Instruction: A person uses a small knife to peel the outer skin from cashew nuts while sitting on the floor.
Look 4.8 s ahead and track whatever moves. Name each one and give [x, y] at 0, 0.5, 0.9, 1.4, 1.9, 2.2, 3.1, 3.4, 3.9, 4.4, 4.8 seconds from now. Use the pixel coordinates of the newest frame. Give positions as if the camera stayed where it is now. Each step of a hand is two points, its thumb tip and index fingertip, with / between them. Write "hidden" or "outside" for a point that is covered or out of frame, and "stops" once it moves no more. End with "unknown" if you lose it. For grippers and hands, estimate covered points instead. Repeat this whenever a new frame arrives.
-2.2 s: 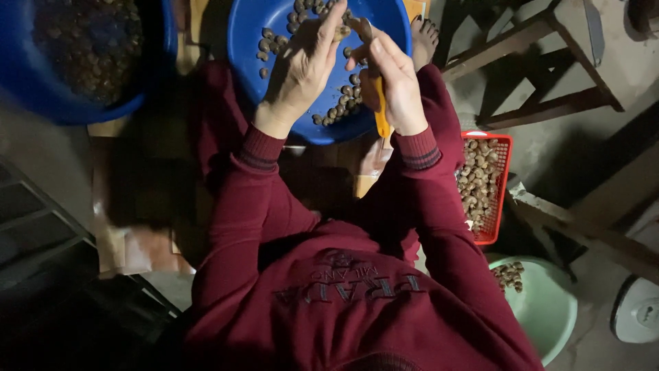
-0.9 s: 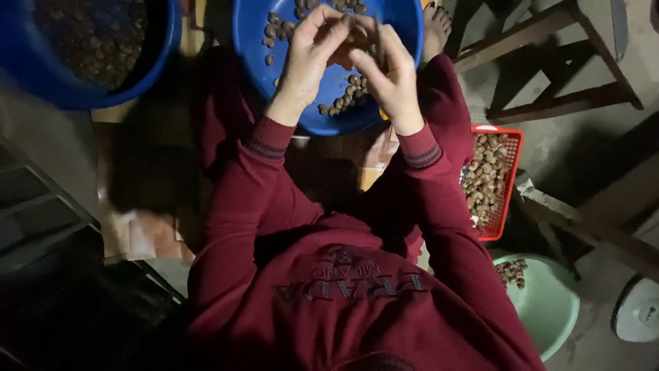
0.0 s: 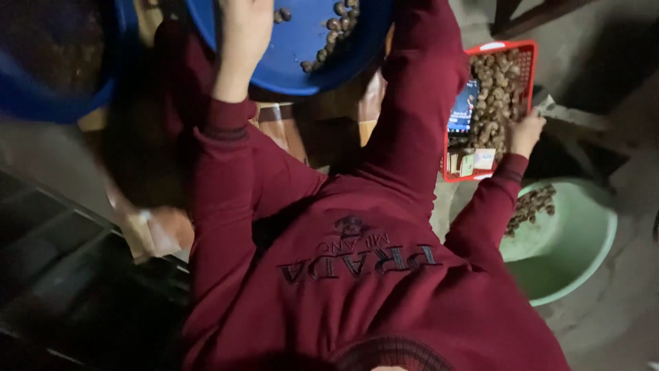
small knife with orange handle: [362, 15] [383, 26] [341, 48] [356, 57] [335, 40] [333, 34] [330, 33] [332, 27] [315, 37] [331, 22] [324, 32]
brown cashew nut: hidden hidden hidden hidden outside [295, 25] [293, 9] [296, 3] [287, 6] stops
left hand: outside/[273, 8] [265, 15]/[264, 15] [268, 31]/[268, 10] [243, 13]/[242, 4] [289, 15]/outside [290, 35]/[294, 2] [288, 20]/outside [290, 13]/outside [287, 12]/outside [290, 13]/outside [299, 14]/outside
right hand: [511, 110]/[527, 106] [378, 39]/[375, 7] [345, 70]/[339, 43] [362, 85]/[352, 56] [335, 37]/outside [341, 28]/[322, 9] [332, 28]/outside [340, 18]/outside [322, 30]/outside [335, 17]/outside [327, 26]/outside

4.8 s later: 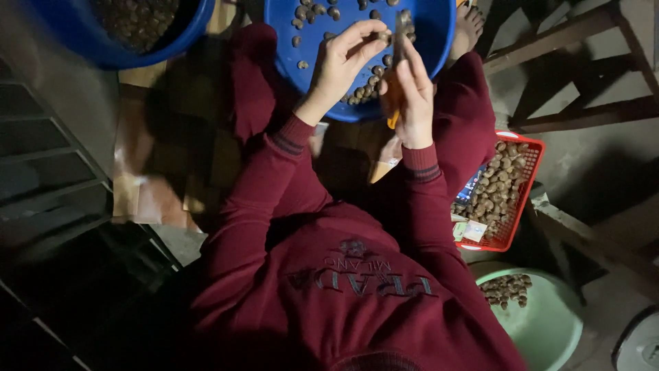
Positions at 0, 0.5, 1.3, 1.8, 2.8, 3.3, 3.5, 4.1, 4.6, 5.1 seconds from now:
small knife with orange handle: [397, 70] [394, 68] [398, 69] [405, 64] [400, 10] [397, 29] [399, 22] [411, 10] [420, 6] [414, 12]
brown cashew nut: [383, 36] [383, 38] [384, 31] [389, 29] outside [374, 4] [381, 2] outside outside outside
left hand: [385, 48]/[386, 26] [386, 51]/[387, 30] [387, 44]/[389, 17] [386, 39]/[394, 8] [377, 2]/outside outside [381, 11]/outside [394, 3]/outside [396, 1]/outside [385, 4]/outside
right hand: [403, 66]/[402, 38] [404, 66]/[401, 40] [404, 66]/[402, 35] [415, 61]/[407, 38] [407, 17]/outside [407, 27]/[392, 5] [405, 25]/outside [416, 21]/outside [433, 7]/outside [422, 7]/outside

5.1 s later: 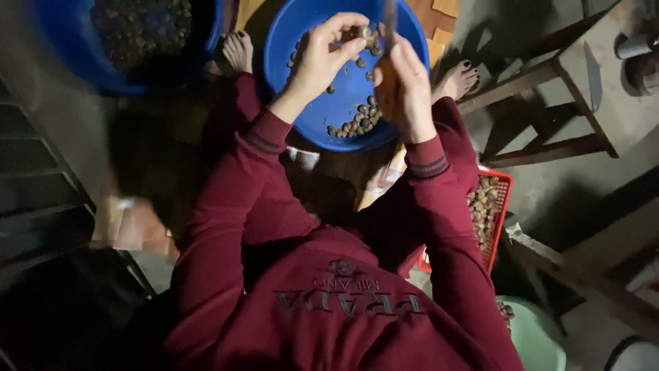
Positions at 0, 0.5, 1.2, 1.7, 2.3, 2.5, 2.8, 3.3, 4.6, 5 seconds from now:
small knife with orange handle: [389, 54] [402, 51] [387, 51] [385, 52] [381, 56] [387, 51] [373, 52] [389, 54] [384, 49] [379, 55]
left hand: [364, 46]/[368, 22] [354, 26]/[359, 13] [359, 45]/[361, 6] [362, 44]/[357, 3] [368, 39]/[367, 28] [364, 38]/[364, 20] [350, 32]/[351, 9] [365, 37]/[357, 5] [354, 28]/[366, 19] [350, 32]/[360, 25]
right hand: [396, 50]/[383, 29] [420, 31]/[406, 9] [397, 46]/[380, 25] [395, 46]/[379, 38] [400, 46]/[373, 44] [399, 48]/[380, 34] [377, 57]/[371, 31] [399, 46]/[381, 26] [395, 51]/[384, 21] [389, 51]/[374, 25]

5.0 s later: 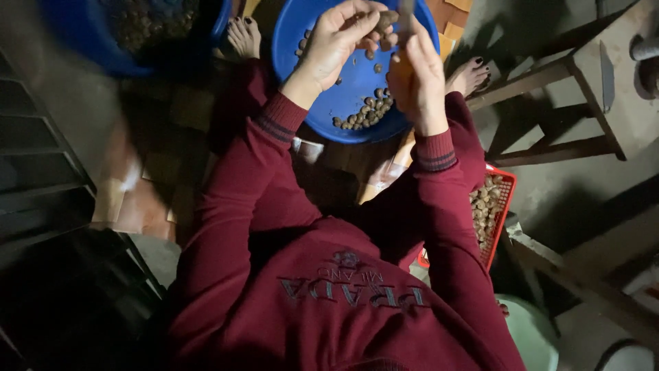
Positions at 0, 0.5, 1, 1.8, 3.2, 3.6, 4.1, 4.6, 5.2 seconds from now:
small knife with orange handle: [404, 46] hidden hidden [539, 167] [414, 9] [415, 14] [419, 17] [418, 26] [403, 12]
left hand: [376, 21]/[386, 15] [330, 66]/[333, 53] [308, 68]/[314, 50] [321, 70]/[309, 62] outside outside outside outside [388, 15]/outside
right hand: [414, 43]/[401, 15] [411, 60]/[416, 59] unknown

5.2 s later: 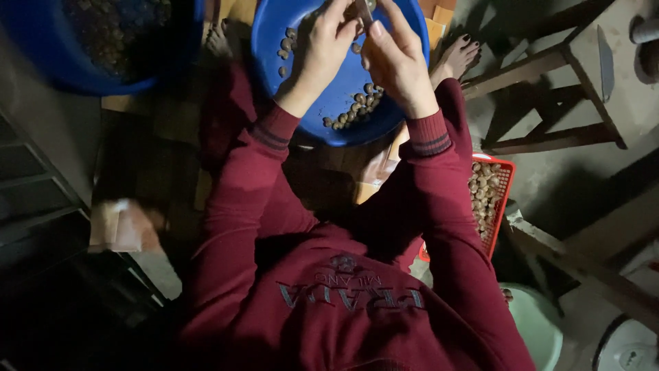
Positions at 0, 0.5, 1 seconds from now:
small knife with orange handle: [369, 23] [392, 46] [376, 37]
right hand: [382, 27]/outside [406, 19]/[384, 14] [386, 29]/[376, 4]

